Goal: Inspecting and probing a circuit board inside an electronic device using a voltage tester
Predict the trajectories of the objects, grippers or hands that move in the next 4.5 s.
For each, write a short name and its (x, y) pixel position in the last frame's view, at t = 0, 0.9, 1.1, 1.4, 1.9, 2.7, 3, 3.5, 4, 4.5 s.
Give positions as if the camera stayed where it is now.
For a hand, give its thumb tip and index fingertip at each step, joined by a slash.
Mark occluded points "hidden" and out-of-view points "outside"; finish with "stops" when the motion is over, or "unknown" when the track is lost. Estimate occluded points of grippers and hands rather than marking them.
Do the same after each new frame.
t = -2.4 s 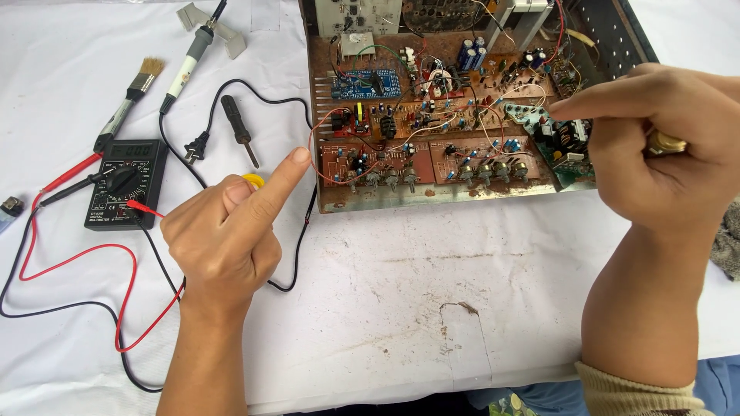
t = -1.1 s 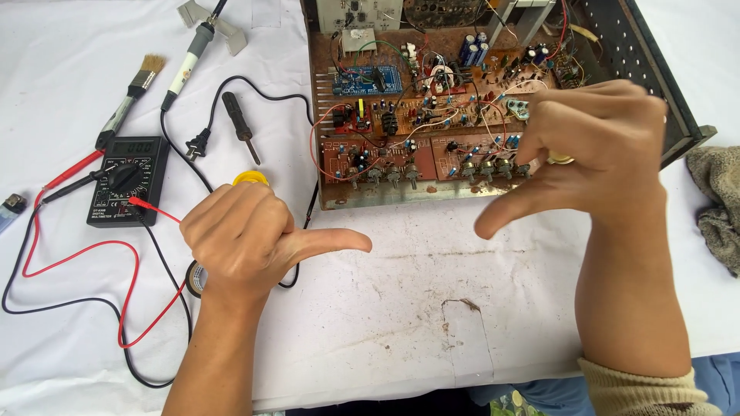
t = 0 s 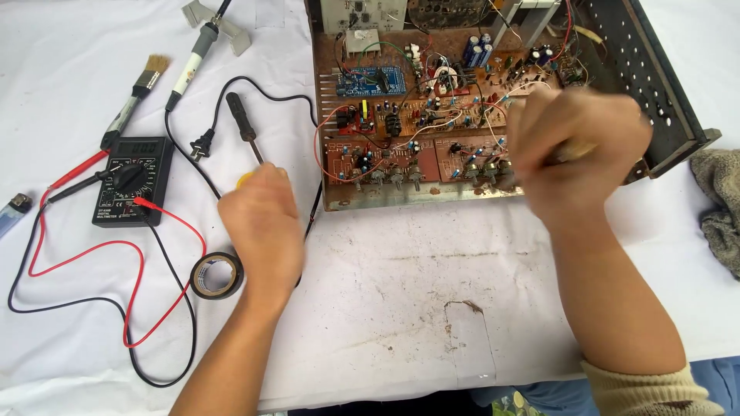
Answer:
left hand: (263, 186)/(286, 224) (341, 189)/(227, 151) (343, 181)/(152, 130) (292, 167)/(161, 115) (246, 195)/(207, 105) (272, 249)/(272, 101) (328, 207)/(323, 139) (334, 282)/(381, 359) (401, 312)/(348, 280) (390, 241)/(348, 255)
right hand: (550, 218)/(523, 164) (555, 225)/(406, 164) (573, 318)/(386, 188) (460, 226)/(455, 162) (408, 242)/(450, 98) (380, 247)/(382, 188) (402, 272)/(365, 260) (417, 258)/(477, 232) (436, 332)/(435, 288) (428, 200)/(447, 201)

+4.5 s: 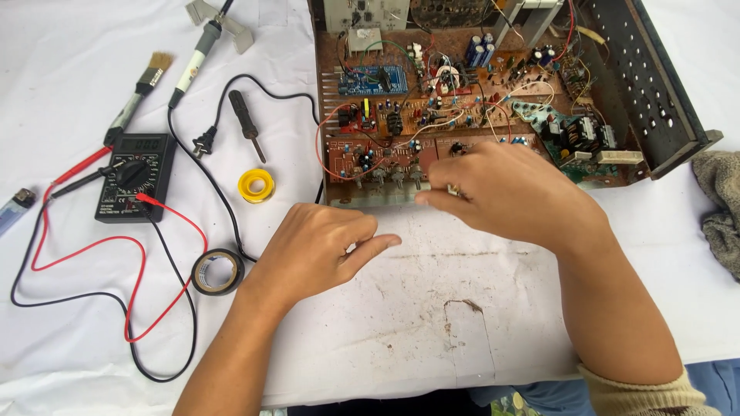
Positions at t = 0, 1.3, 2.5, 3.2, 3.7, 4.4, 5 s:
clear voltage tester screwdriver with gold cap: hidden (457, 130) (427, 117) (429, 117) (426, 125) (434, 130) (439, 142)
left hand: (389, 240)/(347, 254) (340, 181)/(308, 207) (325, 188)/(307, 205) stops
right hand: (426, 200)/(445, 201) (455, 120)/(458, 85) (423, 122)/(427, 96) (436, 123)/(435, 93) (435, 121)/(428, 84) (439, 120)/(448, 92) (441, 133)/(449, 112)

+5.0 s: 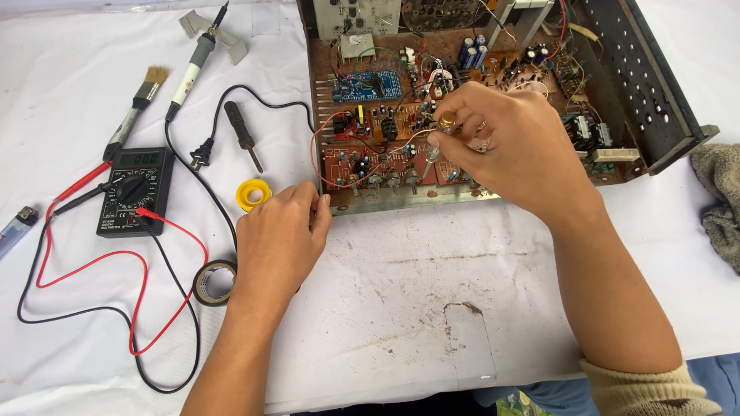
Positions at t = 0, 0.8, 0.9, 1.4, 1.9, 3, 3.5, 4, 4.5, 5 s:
clear voltage tester screwdriver with gold cap: (435, 149) (448, 134) (449, 133) (443, 144) (435, 160) (435, 159) (435, 153) (430, 154) (433, 160) (437, 160)
right hand: (437, 140)/(444, 118) (454, 116)/(460, 98) (456, 113)/(461, 94) (448, 131)/(448, 111) (431, 151)/(452, 117) (432, 152)/(423, 121) (431, 139)/(444, 114) (426, 141)/(446, 127) (428, 149)/(444, 136) (434, 148)/(448, 135)

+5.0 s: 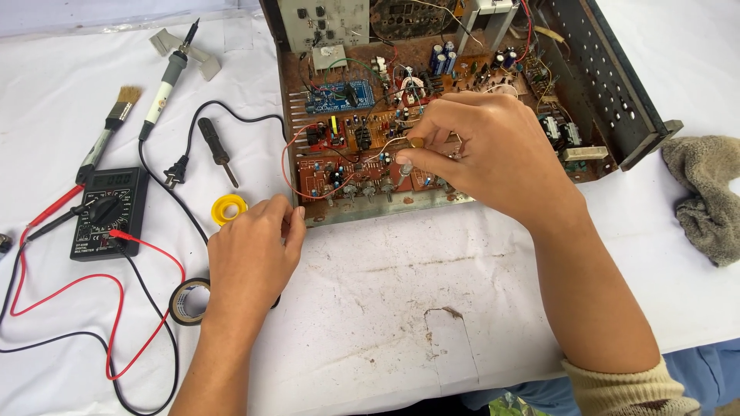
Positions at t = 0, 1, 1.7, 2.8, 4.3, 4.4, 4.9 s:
clear voltage tester screwdriver with gold cap: (407, 168) (405, 161) (404, 163) (405, 165) (477, 140) (482, 133) (455, 212)
left hand: (293, 212)/(280, 233) (294, 209)/(280, 229) (294, 210)/(280, 228) (294, 213)/(280, 231) (308, 220)/(288, 230) (317, 218)/(298, 234) (392, 260)/(374, 220)
right hand: (404, 155)/(417, 142) (403, 146)/(398, 131) (405, 147)/(408, 133) (401, 155)/(418, 135) (494, 141)/(507, 131) (496, 143)/(514, 133) (493, 202)/(497, 187)

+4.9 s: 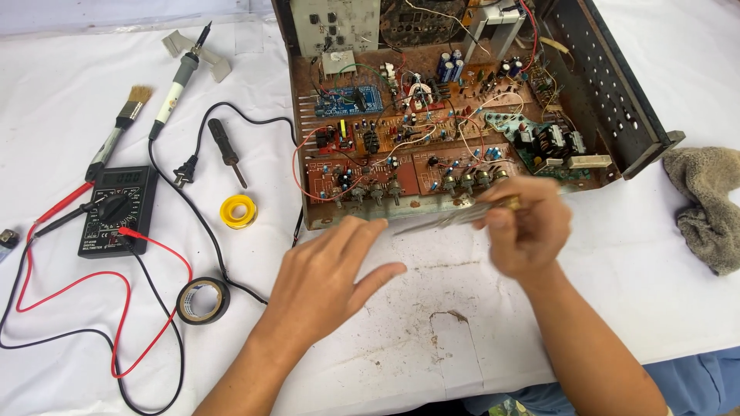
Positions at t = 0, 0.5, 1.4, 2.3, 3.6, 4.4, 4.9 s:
clear voltage tester screwdriver with gold cap: (458, 215) (448, 221) (454, 209) (452, 204) (442, 208) (445, 214) (500, 173)
left hand: (396, 262)/(378, 222) (380, 250)/(377, 245) (367, 238)/(370, 236) (374, 239)/(375, 236) (363, 244)/(362, 242) (372, 243)/(357, 257) (360, 239)/(363, 244)
right hand: (496, 206)/(499, 191) (492, 205)/(490, 189) (518, 192)/(506, 179) (489, 192)/(498, 168) (483, 198)/(485, 180) (462, 211)/(475, 188) (532, 164)/(533, 155)

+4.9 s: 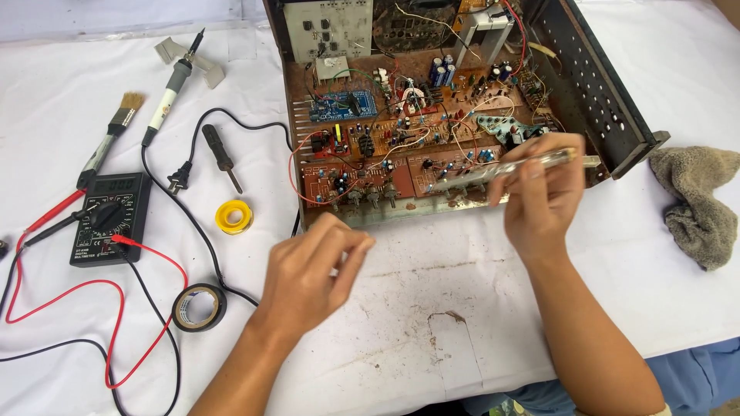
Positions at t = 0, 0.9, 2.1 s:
clear voltage tester screwdriver with gold cap: (499, 170) (464, 177) (415, 219)
left hand: (362, 235)/(365, 239) (178, 171)/(186, 153) (351, 206)/(324, 162)
right hand: (531, 161)/(531, 151) (453, 172)/(466, 169) (426, 205)/(429, 181)

